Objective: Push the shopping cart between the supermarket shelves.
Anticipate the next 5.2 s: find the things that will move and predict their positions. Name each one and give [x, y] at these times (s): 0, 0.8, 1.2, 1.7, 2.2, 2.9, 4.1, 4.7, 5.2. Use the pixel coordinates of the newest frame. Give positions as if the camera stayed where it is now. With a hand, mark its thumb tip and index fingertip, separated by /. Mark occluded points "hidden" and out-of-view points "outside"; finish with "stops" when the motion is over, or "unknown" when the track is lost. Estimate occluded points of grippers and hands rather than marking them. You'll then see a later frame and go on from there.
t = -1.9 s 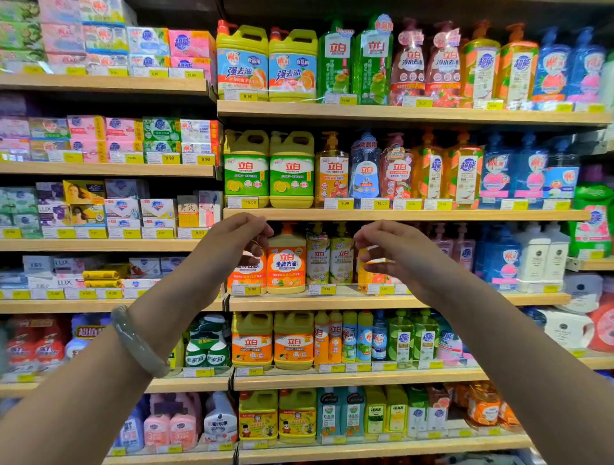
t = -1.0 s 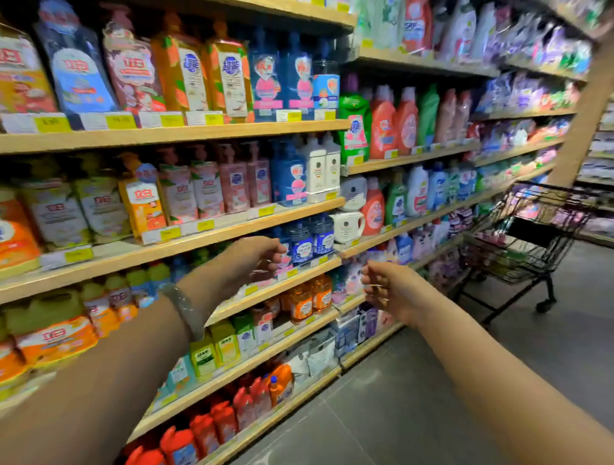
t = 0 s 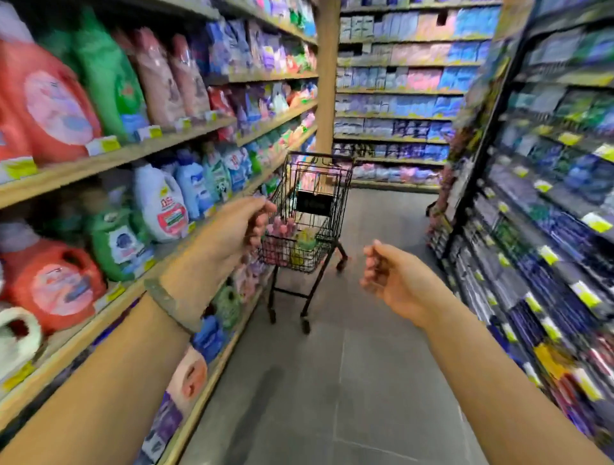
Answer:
black wire shopping cart: [302, 222] [302, 222] [302, 222] [302, 222] [296, 203] [296, 224] [311, 223] [305, 243] [294, 263]
left hand: [272, 199]/[282, 208] [355, 172]/[357, 176] [351, 146]/[353, 146] [362, 141]/[364, 140] [339, 146]/[339, 147] [331, 155]/[330, 158] [345, 155]/[351, 163] [342, 167]/[348, 180] [331, 180]/[339, 185]
right hand: [376, 241]/[371, 249] [391, 174]/[390, 175] [388, 151]/[386, 152] [396, 137]/[394, 139] [360, 135]/[361, 137] [323, 149]/[317, 152] [341, 158]/[332, 163] [334, 168]/[322, 175] [320, 181]/[310, 189]

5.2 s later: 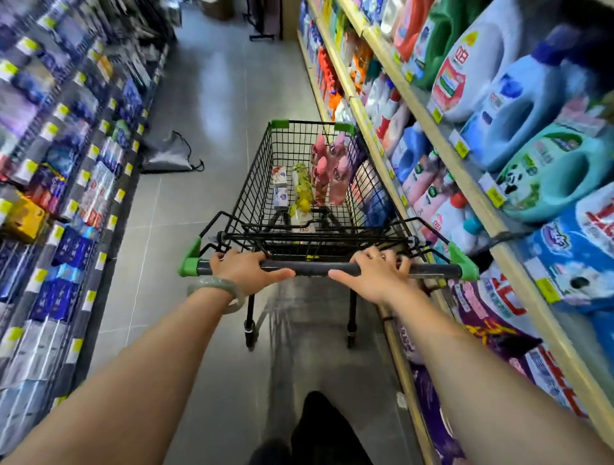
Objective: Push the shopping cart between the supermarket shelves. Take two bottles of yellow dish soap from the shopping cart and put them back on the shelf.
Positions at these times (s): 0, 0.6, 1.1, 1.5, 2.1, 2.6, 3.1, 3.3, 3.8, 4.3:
black wire shopping cart: [315, 211] [304, 142] [298, 104] [295, 81] [297, 66] [302, 64] [305, 69] stops
left hand: [295, 264]/[267, 275] [291, 134]/[270, 147] [290, 78]/[272, 92] [294, 44]/[278, 62] [293, 27]/[278, 39] [291, 22]/[278, 36] [275, 12]/[270, 28] outside/[247, 9] outside outside
right hand: [329, 267]/[352, 268] [316, 138]/[334, 147] [310, 83]/[324, 93] [312, 51]/[323, 61] [309, 30]/[320, 41] [309, 28]/[320, 39] [313, 14]/[316, 22] [303, 5]/[299, 7] outside outside

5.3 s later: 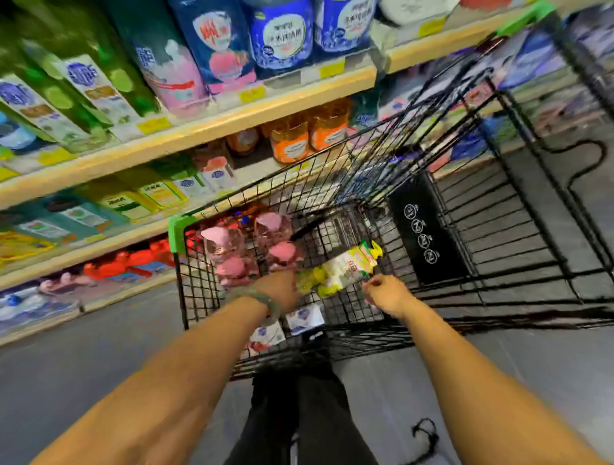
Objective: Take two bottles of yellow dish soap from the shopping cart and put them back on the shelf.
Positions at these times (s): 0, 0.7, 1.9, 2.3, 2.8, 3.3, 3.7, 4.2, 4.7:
yellow dish soap pump bottle: [301, 282] [285, 289] [285, 298] [228, 300] outside outside hidden hidden hidden
yellow dish soap pump bottle: [347, 267] [345, 266] [353, 272] [338, 265] [203, 242] outside outside hidden hidden
left hand: [303, 286]/[299, 280] [290, 306]/[271, 282] [288, 312]/[265, 291] [245, 310]/[220, 300] outside outside unknown
right hand: [360, 282]/[363, 297] [336, 269]/[344, 278] [337, 264]/[365, 268] [321, 258]/[339, 252] [143, 244]/[193, 225] outside unknown

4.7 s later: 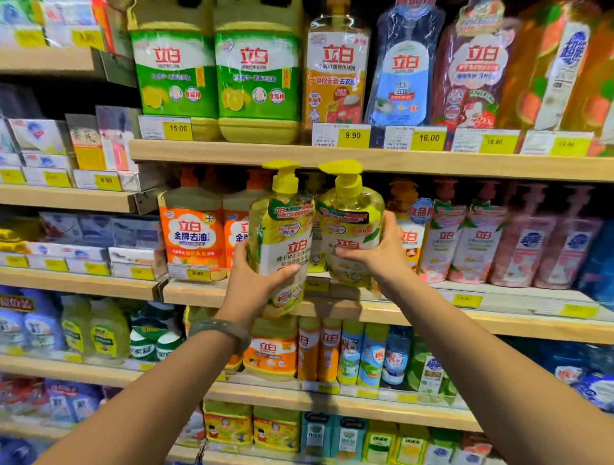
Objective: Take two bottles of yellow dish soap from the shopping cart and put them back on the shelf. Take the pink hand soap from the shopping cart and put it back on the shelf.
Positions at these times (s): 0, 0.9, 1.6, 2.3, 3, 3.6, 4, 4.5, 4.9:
yellow dish soap pump bottle: [282, 247] [285, 254] [312, 229] [311, 231] [307, 232] [317, 250] stops
left hand: [297, 266]/[264, 237] [294, 271]/[270, 243] [319, 263]/[290, 222] [311, 254]/[290, 221] [300, 243]/[294, 229] [388, 394]/[386, 402] outside outside unknown
right hand: [327, 249]/[362, 214] [336, 245]/[373, 236] [322, 252]/[325, 229] [315, 244]/[325, 230] [322, 254]/[326, 245] outside outside outside outside

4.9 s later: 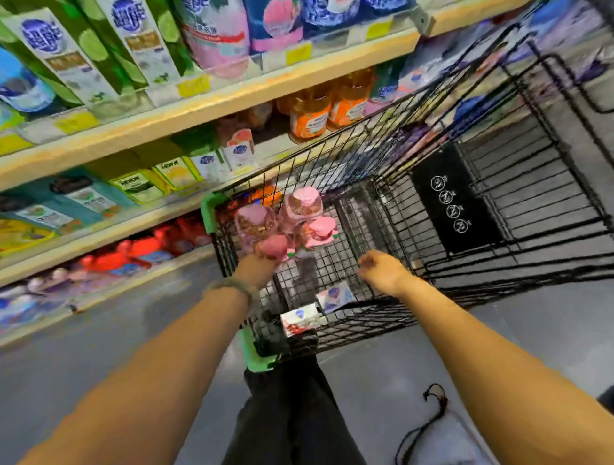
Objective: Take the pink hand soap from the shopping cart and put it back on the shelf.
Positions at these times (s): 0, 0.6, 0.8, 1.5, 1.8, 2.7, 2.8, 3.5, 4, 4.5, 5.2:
pink pump bottle with green leaf label: [274, 251] [273, 251] [274, 250] [286, 261] [290, 280] [279, 232] [262, 203] hidden hidden hidden hidden
pink pump bottle with green leaf label: [318, 233] [317, 233] [317, 233] [327, 242] [339, 264] [353, 127] [360, 92] hidden hidden hidden hidden
right hand: [358, 270]/[361, 268] [334, 257]/[329, 219] [334, 253]/[327, 221] [324, 264]/[334, 237] [336, 276]/[347, 248] [341, 109]/[373, 52] [351, 75]/[379, 9] unknown

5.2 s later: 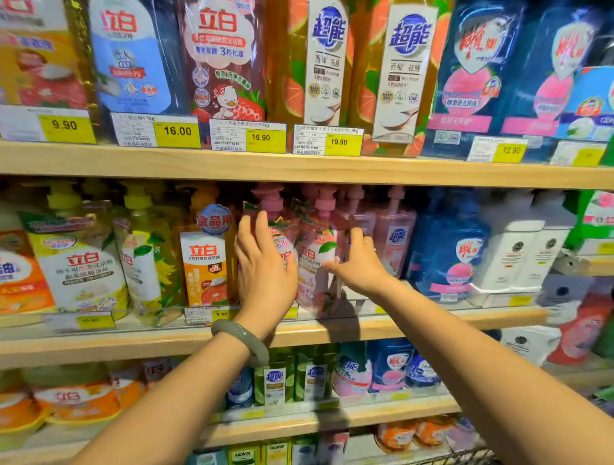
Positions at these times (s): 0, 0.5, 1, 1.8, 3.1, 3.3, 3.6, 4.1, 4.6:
pink pump bottle with green leaf label: [276, 244] [274, 266] stops
pink pump bottle with green leaf label: [319, 254] [311, 242] stops
clear pink pump bottle with blue logo: outside outside outside outside outside outside [377, 433] [407, 317] [415, 270]
clear pink pump bottle with blue logo: outside outside outside outside outside outside [451, 449] [470, 325] [470, 240]
left hand: [287, 256]/[258, 213] [341, 374]/[321, 329] outside outside outside outside [418, 443]/[361, 395] [444, 338]/[388, 274] [428, 293]/[411, 249]
right hand: [323, 262]/[345, 238] [381, 367]/[385, 320] outside outside outside outside [466, 464]/[469, 434] [492, 335]/[508, 312] [463, 262]/[495, 238]

